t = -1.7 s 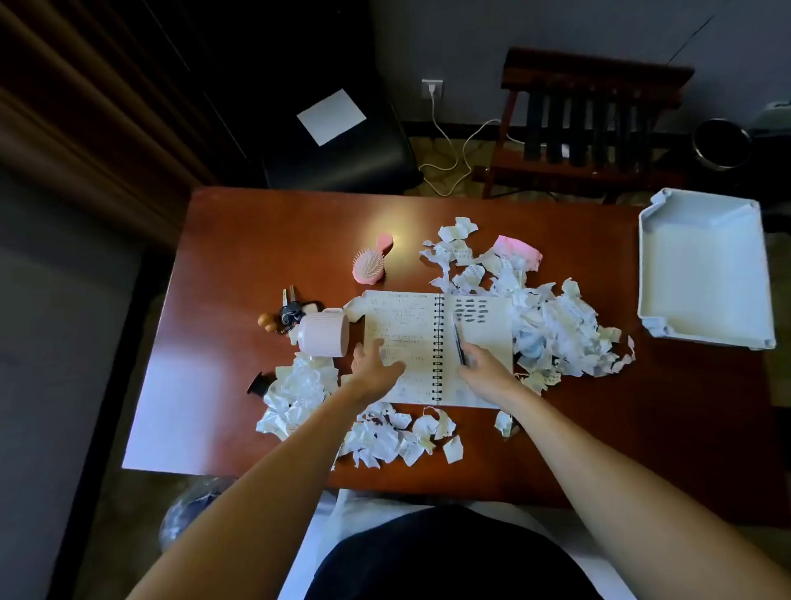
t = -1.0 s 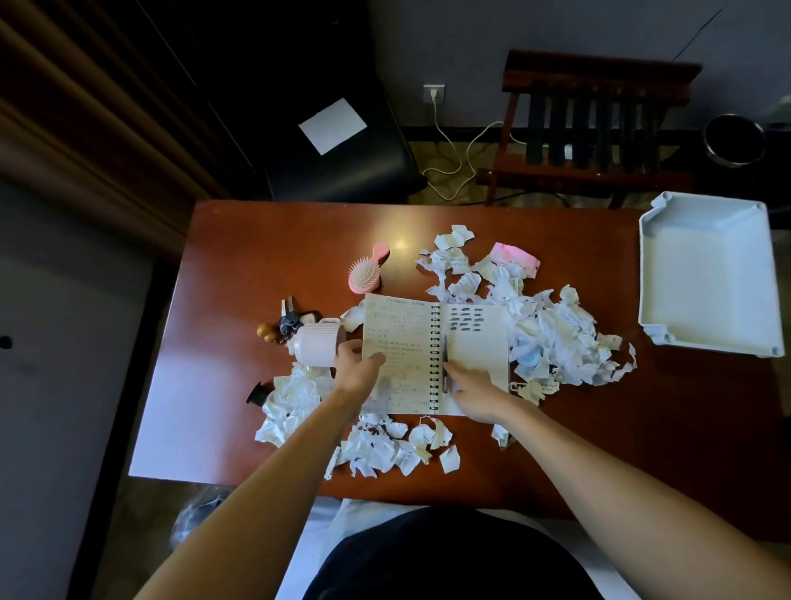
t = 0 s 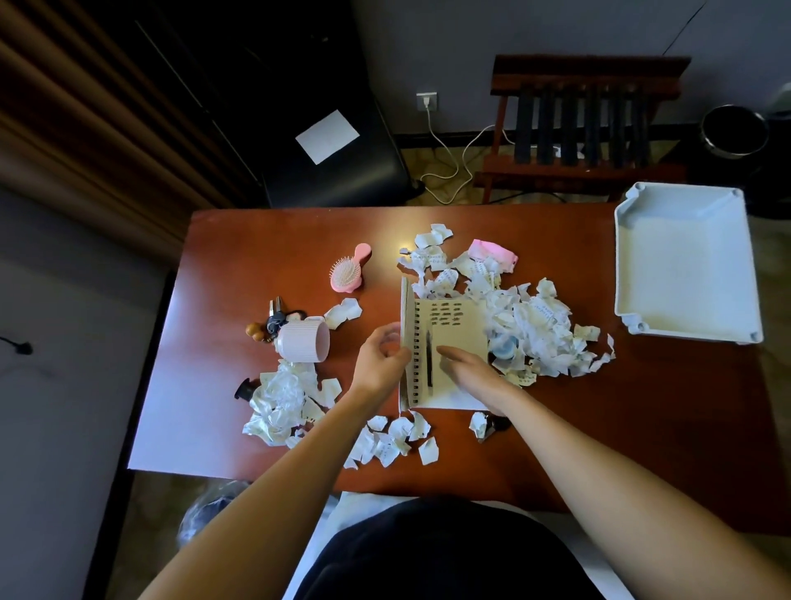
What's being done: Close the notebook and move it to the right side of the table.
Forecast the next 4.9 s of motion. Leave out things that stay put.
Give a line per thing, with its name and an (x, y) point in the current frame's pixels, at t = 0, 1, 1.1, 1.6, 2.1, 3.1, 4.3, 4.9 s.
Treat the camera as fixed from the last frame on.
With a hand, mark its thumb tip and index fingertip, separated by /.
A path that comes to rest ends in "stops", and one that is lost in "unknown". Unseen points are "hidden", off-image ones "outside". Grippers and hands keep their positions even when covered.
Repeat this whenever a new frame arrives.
white spiral notebook: (442, 351) (435, 355) (434, 356) (433, 360) (426, 362) (450, 351) (625, 439) (655, 426)
left hand: (407, 347)/(405, 329) (424, 367)/(408, 364) (428, 366)/(409, 365) (421, 368)/(396, 364) (415, 364)/(399, 361) (436, 354)/(424, 344) (603, 426)/(609, 426) (643, 423)/(645, 419)
right hand: (443, 361)/(434, 347) (467, 362)/(454, 348) (466, 364)/(452, 349) (468, 365)/(449, 351) (456, 370)/(443, 350) (485, 348)/(483, 335) (656, 448)/(663, 427) (683, 444)/(705, 428)

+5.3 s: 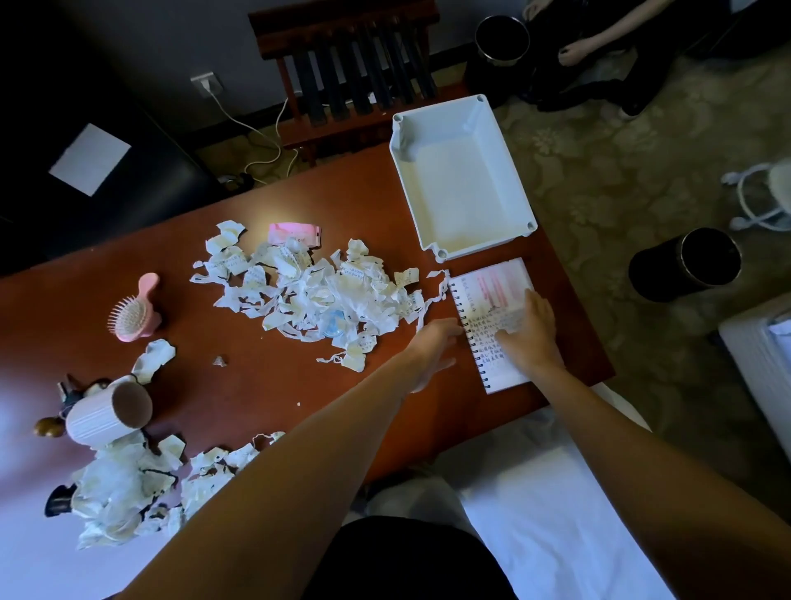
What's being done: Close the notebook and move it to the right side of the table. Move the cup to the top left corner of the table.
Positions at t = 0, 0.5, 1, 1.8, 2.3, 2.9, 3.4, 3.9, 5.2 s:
white spiral notebook: (499, 324) (506, 305) (506, 305) (506, 305) (506, 305) (506, 305) (506, 305) hidden hidden
pale pink ribbed mug: (109, 412) (109, 412) (109, 412) (109, 412) (109, 412) (112, 409) (98, 421) (10, 445) outside
left hand: (459, 333)/(460, 325) (393, 330)/(394, 319) (303, 345)/(310, 333) (129, 417)/(136, 395) (58, 467)/(65, 442) (45, 460)/(53, 433) (25, 455)/(25, 429) outside outside
right hand: (497, 335)/(528, 292) (436, 331)/(448, 289) (362, 334)/(361, 288) (194, 380)/(180, 339) (97, 430)/(89, 390) (97, 415)/(109, 401) (64, 426)/(73, 409) outside outside

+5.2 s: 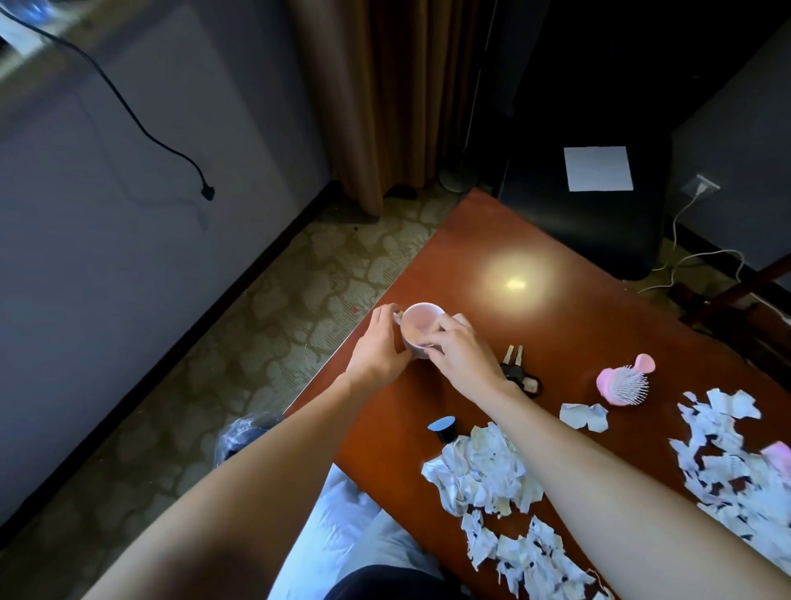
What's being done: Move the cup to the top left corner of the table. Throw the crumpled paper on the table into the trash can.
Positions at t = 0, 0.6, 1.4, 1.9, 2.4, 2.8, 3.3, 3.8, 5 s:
bunch of white paper scraps: (491, 468) (491, 468) (491, 468) (491, 468) (494, 474) (494, 493) (504, 507) (527, 507) (542, 494)
bunch of white paper scraps: (538, 559) (538, 559) (538, 559) (538, 559) (538, 559) (538, 559) (544, 563) (574, 568) (585, 521)
left hand: (425, 350)/(400, 313) (413, 373)/(402, 321) (468, 490)/(456, 441) (495, 497)/(495, 461) (497, 508)/(495, 476) (490, 529)/(490, 494) (516, 567)/(517, 522) (540, 563)/(537, 509) (560, 542)/(563, 503)
right hand: (426, 346)/(418, 340) (452, 370)/(442, 342) (505, 482)/(502, 442) (511, 476)/(500, 446) (510, 484)/(501, 455) (510, 558)/(520, 509) (515, 566)/(524, 528) (558, 578)/(570, 537) (575, 547)/(581, 522)

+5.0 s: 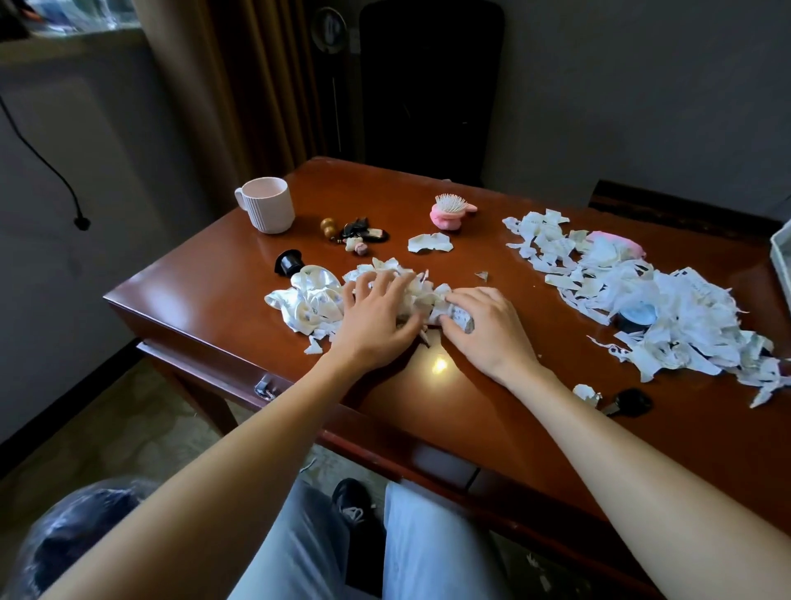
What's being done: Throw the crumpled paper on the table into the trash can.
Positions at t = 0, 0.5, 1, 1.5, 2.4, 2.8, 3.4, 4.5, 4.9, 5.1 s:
bunch of white paper scraps: (402, 292) (401, 298) (401, 303) (406, 303) stops
bunch of white paper scraps: (456, 313) (464, 305) (456, 315) (463, 311) (478, 303) (474, 304) (460, 313) (459, 311) (476, 299) (478, 297)
left hand: (421, 307)/(414, 274) (419, 306)/(406, 290) (419, 310)/(404, 288) (420, 310)/(400, 292) (433, 322)/(410, 299) (419, 312)/(405, 290) (402, 315)/(413, 291) (410, 309)/(406, 288) (418, 309)/(404, 291) (422, 313)/(409, 294)
right hand: (443, 315)/(443, 295) (454, 312)/(470, 285) (437, 316)/(443, 305) (448, 309)/(456, 303) (475, 300)/(482, 302) (471, 306)/(483, 304) (442, 317)/(453, 301) (455, 310)/(464, 309) (472, 301)/(483, 311) (472, 301)/(484, 311)

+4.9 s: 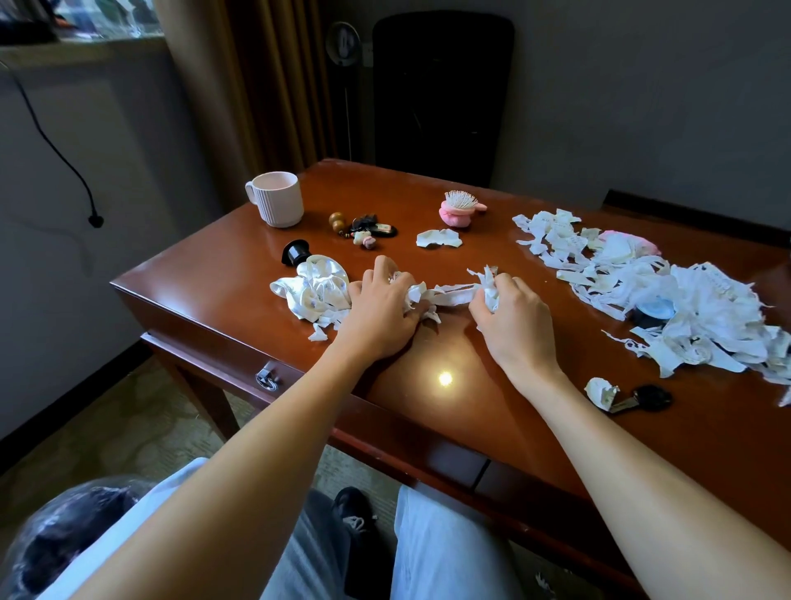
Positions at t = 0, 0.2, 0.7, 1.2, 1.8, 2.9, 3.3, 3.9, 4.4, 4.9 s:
bunch of white paper scraps: (413, 297) (416, 299) (414, 300) (410, 286) (419, 260) (192, 280) (5, 363) outside outside outside
bunch of white paper scraps: (486, 291) (488, 288) (500, 282) (501, 276) (497, 259) (331, 240) (212, 293) (92, 397) (87, 460) (94, 493)
left hand: (426, 299)/(413, 282) (430, 302)/(418, 284) (431, 301)/(415, 290) (425, 297)/(411, 284) (432, 272)/(414, 258) (228, 286)/(204, 266) (56, 355)/(25, 367) outside outside outside
right hand: (482, 291)/(494, 301) (482, 289)/(495, 300) (495, 280)/(503, 294) (494, 275)/(503, 292) (500, 259)/(511, 279) (287, 251)/(315, 282) (134, 316)/(160, 345) outside/(8, 450) outside/(2, 501) (5, 512)/(27, 515)

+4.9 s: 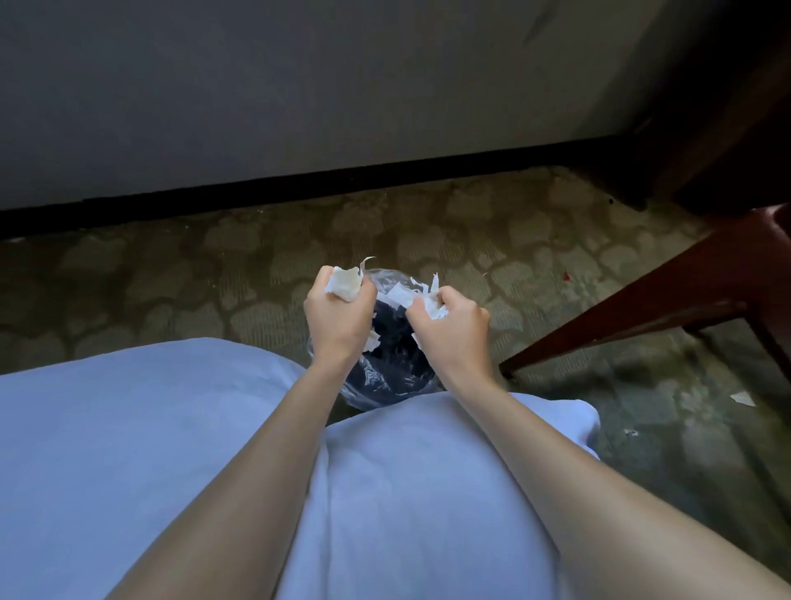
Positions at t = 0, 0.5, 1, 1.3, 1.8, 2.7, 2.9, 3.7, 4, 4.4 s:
bunch of white paper scraps: (345, 285) (356, 286) (361, 290) (364, 290) (366, 304) (391, 349) (391, 349) hidden hidden hidden
bunch of white paper scraps: (419, 299) (409, 296) (404, 298) (398, 311) (393, 349) (393, 349) (393, 349) hidden hidden hidden
left hand: (367, 279)/(358, 293) (373, 280)/(371, 291) (376, 281)/(375, 284) (379, 287)/(377, 289) (378, 293)/(372, 286) (382, 294)/(382, 285) (396, 292)/(395, 282) outside unknown
right hand: (422, 301)/(440, 327) (409, 289)/(416, 309) (410, 279)/(400, 298) (424, 278)/(396, 290) (427, 281)/(400, 288) (438, 303)/(423, 295) (466, 302)/(446, 292) outside unknown

